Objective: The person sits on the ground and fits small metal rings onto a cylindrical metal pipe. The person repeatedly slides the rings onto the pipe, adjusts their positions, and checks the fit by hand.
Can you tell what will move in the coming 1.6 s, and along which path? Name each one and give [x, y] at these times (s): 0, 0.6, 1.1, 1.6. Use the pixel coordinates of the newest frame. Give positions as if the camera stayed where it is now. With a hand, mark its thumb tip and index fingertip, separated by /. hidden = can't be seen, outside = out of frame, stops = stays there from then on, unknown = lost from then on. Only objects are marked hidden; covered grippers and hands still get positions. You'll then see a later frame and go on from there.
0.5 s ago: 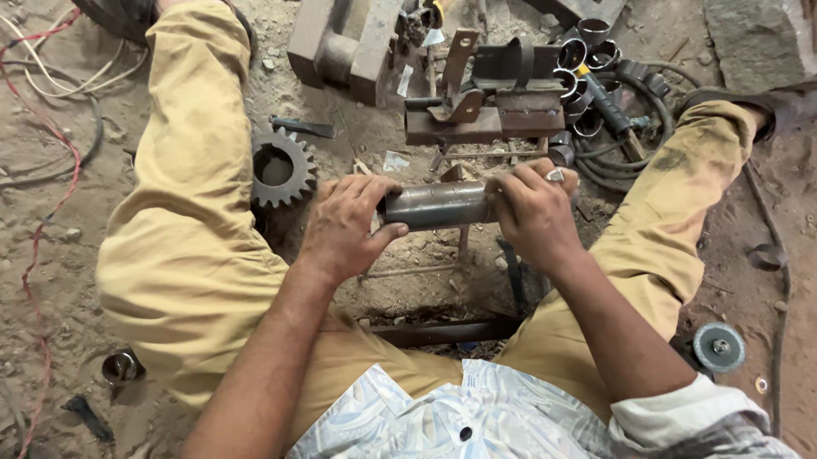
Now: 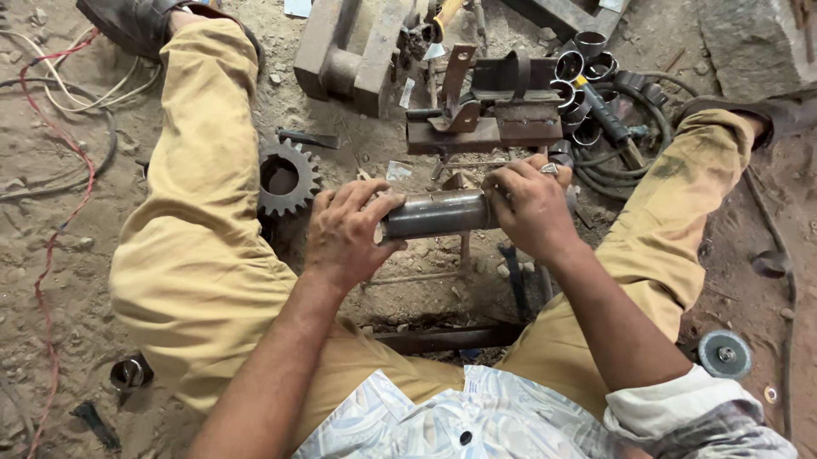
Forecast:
right hand: [494, 194]/[493, 184] [494, 201]/[495, 192] [499, 216]/[498, 204] [491, 208]/[490, 196]

